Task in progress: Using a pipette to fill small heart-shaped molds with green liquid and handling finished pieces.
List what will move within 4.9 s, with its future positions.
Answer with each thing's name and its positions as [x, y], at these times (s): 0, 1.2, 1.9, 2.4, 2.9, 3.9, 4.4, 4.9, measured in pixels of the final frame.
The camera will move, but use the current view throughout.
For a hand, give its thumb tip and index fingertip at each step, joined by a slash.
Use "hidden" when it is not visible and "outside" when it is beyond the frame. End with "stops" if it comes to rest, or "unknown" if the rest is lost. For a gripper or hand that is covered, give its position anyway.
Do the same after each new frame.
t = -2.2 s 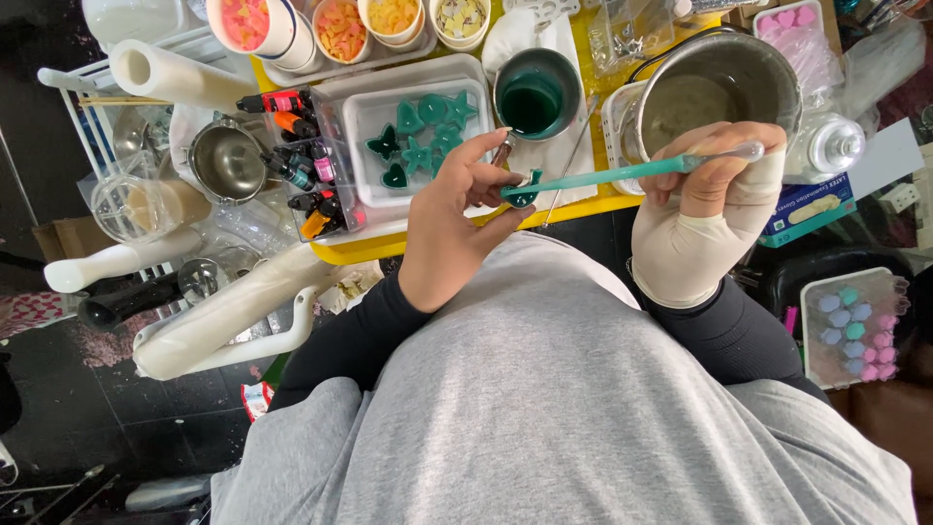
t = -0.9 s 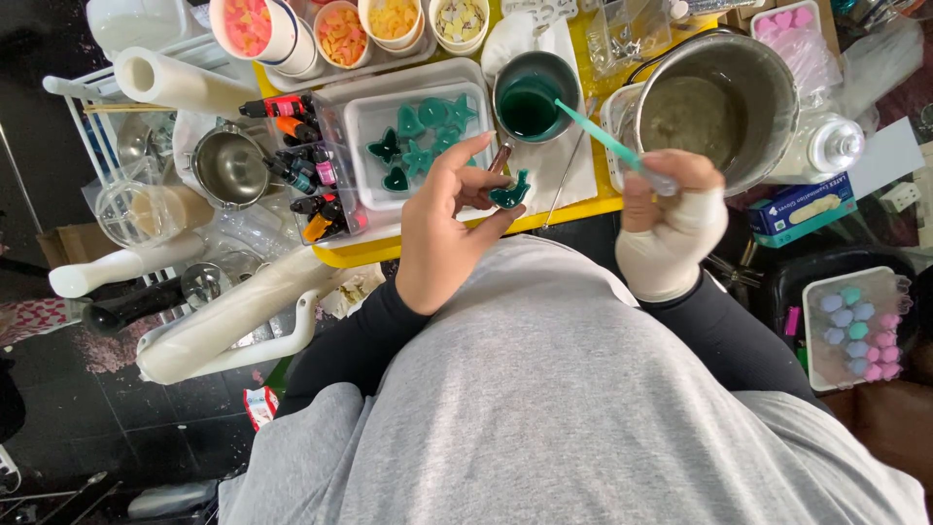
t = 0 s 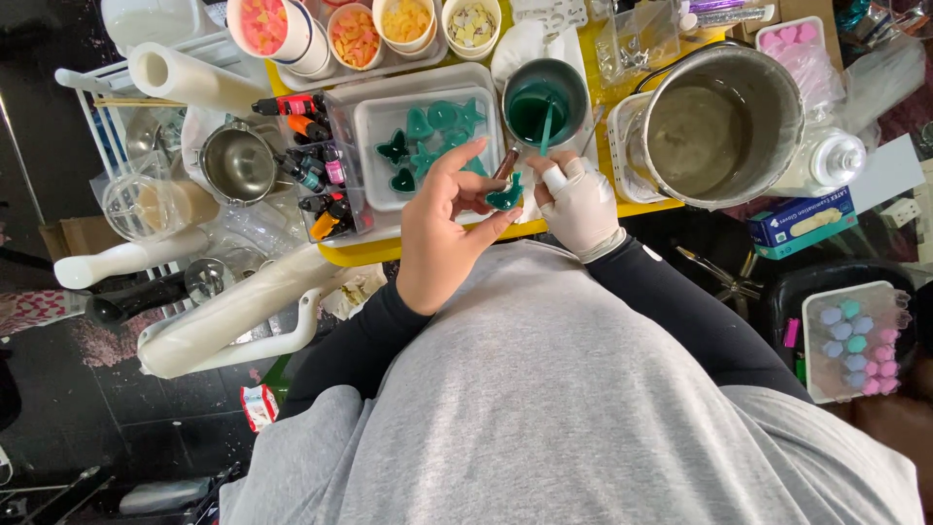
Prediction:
small green-filled mold: [504, 197] [525, 203] [531, 197] [536, 193] [526, 197] [500, 199] [504, 201] [508, 205]
left hand: [514, 213]/[482, 141] [532, 221]/[472, 123] [533, 216]/[469, 108] [537, 215]/[469, 107] [536, 214]/[460, 105] [510, 214]/[430, 116] [514, 215]/[434, 116] [518, 219]/[437, 115]
right hand: [540, 184]/[530, 161] [557, 262]/[560, 177] [519, 261]/[518, 192] [520, 266]/[509, 212] [673, 222]/[671, 131] [514, 217]/[541, 145] [512, 227]/[541, 160] [584, 192]/[582, 157]

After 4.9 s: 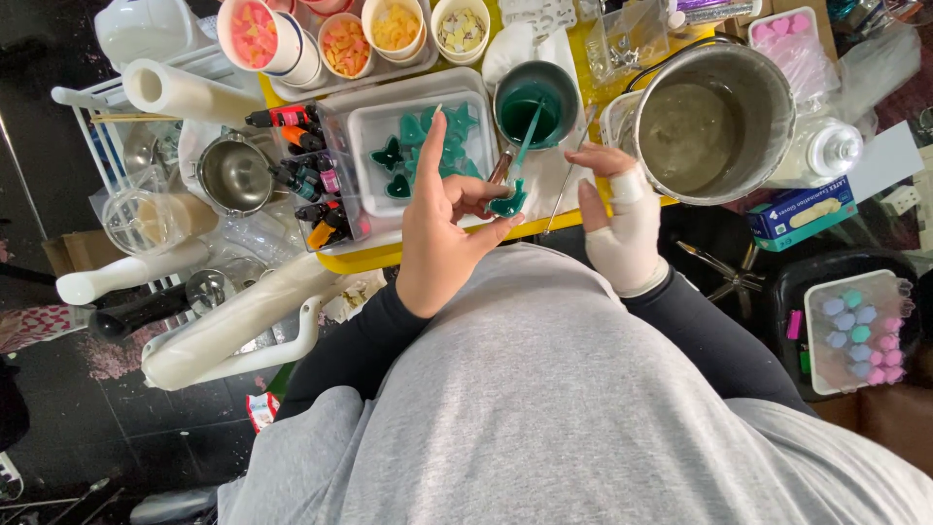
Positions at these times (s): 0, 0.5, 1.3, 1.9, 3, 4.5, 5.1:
small green-filled mold: [506, 203] [521, 211] [518, 212] [524, 208] [508, 207] [539, 232] [546, 232]
left hand: [516, 217]/[433, 115] [522, 228]/[419, 119] [522, 224]/[409, 120] [522, 223]/[412, 117] [518, 217]/[403, 118] [542, 248]/[450, 116] [547, 251]/[475, 113]
right hand: [582, 189]/[579, 154] [622, 259]/[497, 181] [542, 280]/[474, 192] [569, 229]/[487, 152] [536, 208]/[548, 141] [543, 259]/[539, 218] [547, 256]/[551, 222]

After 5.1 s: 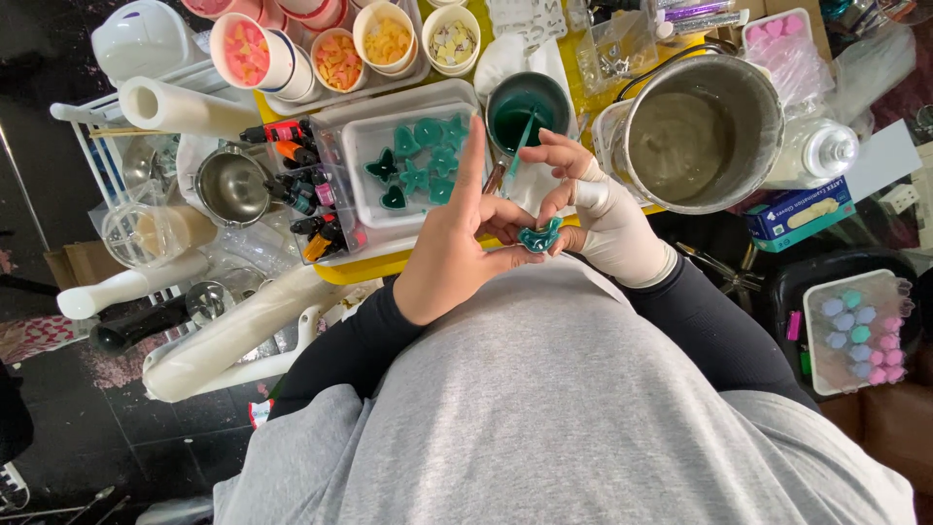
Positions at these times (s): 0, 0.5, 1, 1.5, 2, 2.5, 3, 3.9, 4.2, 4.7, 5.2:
left hand: [541, 256]/[464, 119] [538, 256]/[458, 120] [536, 268]/[445, 109] [533, 253]/[443, 112] [528, 232]/[424, 131] [474, 199]/[429, 145] [528, 230]/[485, 179] [512, 258]/[509, 217] [509, 263]/[507, 228] [510, 259]/[508, 227] [512, 262]/[515, 232]
right hand: [541, 261]/[545, 226] [547, 250]/[547, 219] [543, 257]/[541, 228] [543, 256]/[540, 226] [546, 252]/[550, 218] [549, 248]/[547, 214] [543, 255]/[546, 222] [543, 253]/[539, 222] [527, 260]/[527, 226] stops

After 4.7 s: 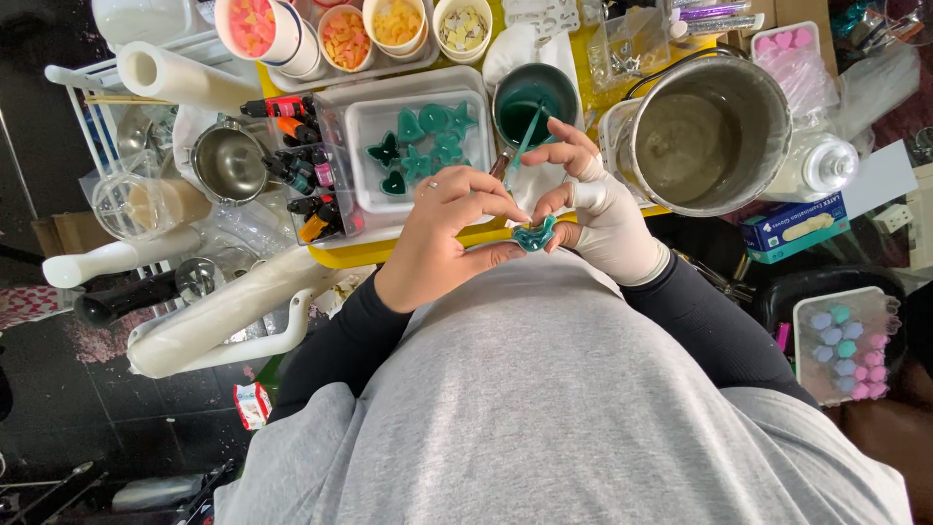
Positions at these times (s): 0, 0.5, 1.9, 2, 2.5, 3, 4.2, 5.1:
small green-filled mold: [534, 235] [536, 236] [548, 234] [551, 235] [551, 235] [550, 235] [549, 235] [559, 238]
left hand: [521, 255]/[522, 223] [523, 259]/[527, 228] [506, 245]/[536, 227] [515, 250]/[541, 232] [499, 253]/[528, 237] [509, 255]/[532, 232] [527, 258]/[525, 182] [500, 159]/[511, 125]
right hand: [538, 256]/[537, 226] [540, 259]/[541, 228] [554, 257]/[554, 227] [554, 257]/[554, 227] [555, 258]/[554, 227] [552, 258]/[554, 226] [556, 258]/[553, 227] [567, 261]/[562, 232]

